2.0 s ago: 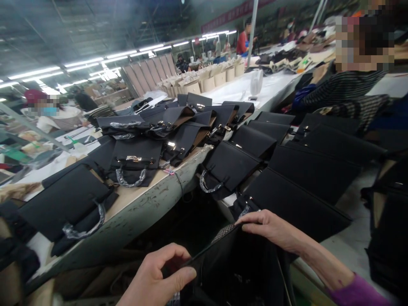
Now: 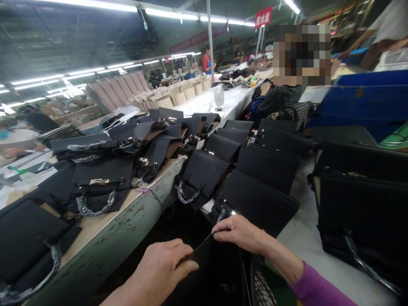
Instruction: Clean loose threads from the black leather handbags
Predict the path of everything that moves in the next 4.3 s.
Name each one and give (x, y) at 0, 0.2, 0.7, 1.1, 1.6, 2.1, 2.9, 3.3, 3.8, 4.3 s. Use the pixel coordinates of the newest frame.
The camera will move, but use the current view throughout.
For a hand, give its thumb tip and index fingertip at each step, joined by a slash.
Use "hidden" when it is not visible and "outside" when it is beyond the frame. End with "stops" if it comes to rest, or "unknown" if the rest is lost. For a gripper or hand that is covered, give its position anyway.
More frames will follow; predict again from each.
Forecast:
black leather handbag: (218, 276) (218, 277) (217, 273) (208, 275) (205, 283) (204, 287) (209, 271) (210, 269) (216, 270) (220, 276)
left hand: (194, 261)/(193, 263) (192, 253)/(188, 266) (202, 242)/(198, 255) (209, 236)/(204, 247) (180, 258)/(166, 276) (157, 289)/(149, 305) (193, 249)/(192, 256) (191, 247)/(190, 247) (189, 245)/(192, 248) (191, 245)/(194, 252)

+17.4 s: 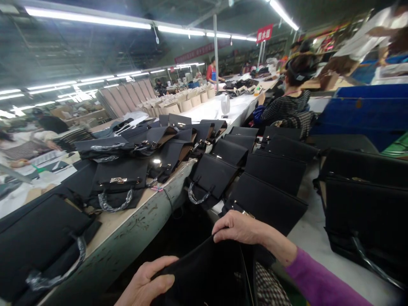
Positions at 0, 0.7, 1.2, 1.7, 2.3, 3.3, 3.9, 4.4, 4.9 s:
black leather handbag: (212, 274) (208, 274) (218, 264) (223, 266) (245, 280) (256, 284) (264, 292) (268, 293) (271, 292)
left hand: (169, 275)/(173, 260) (222, 241)/(235, 226) (232, 239)/(253, 236) (224, 244)/(251, 249) (253, 254)/(258, 249) (257, 264)/(258, 270) (265, 272)/(261, 267) (267, 280)/(268, 280) (270, 265)/(265, 268)
right hand: (215, 240)/(214, 241) (225, 228)/(223, 221) unknown

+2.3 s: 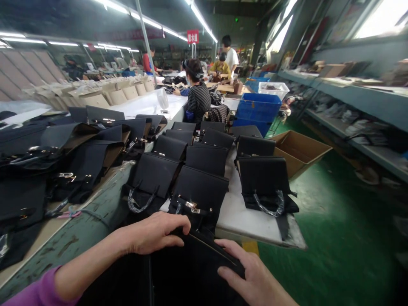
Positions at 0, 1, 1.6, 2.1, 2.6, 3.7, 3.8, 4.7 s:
black leather handbag: (175, 274) (185, 271) (193, 273) (195, 272) (197, 271) (193, 262) stops
left hand: (182, 243)/(188, 236) (186, 251)/(186, 257) (195, 252)/(192, 251) (194, 261)/(195, 260) (197, 246)/(194, 250) (200, 235)/(194, 233) stops
right hand: (223, 270)/(212, 242) (227, 258)/(220, 260) (225, 256)/(219, 261) (226, 253)/(219, 257) (232, 267)/(222, 261) (233, 255)/(224, 249) stops

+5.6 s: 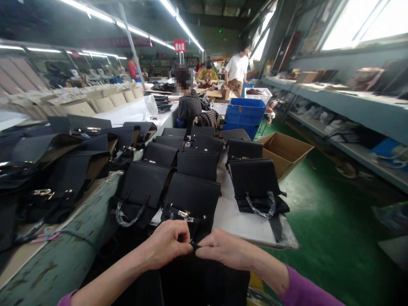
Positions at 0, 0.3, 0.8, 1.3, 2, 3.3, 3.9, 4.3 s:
black leather handbag: (188, 281) (176, 278) (167, 275) (167, 274) (164, 280) (153, 274) stops
left hand: (189, 245)/(185, 248) (184, 248)/(179, 248) (169, 241)/(167, 245) (168, 240)/(166, 246) (166, 244)/(163, 249) (154, 244)/(158, 244) (155, 246)/(156, 246) (152, 242)/(159, 249)
right hand: (200, 254)/(217, 255) (189, 252)/(205, 254) (191, 251)/(204, 257) (193, 251)/(205, 257) (169, 252)/(179, 253) (168, 242)/(167, 256) (160, 244)/(173, 251) (161, 243)/(172, 253)

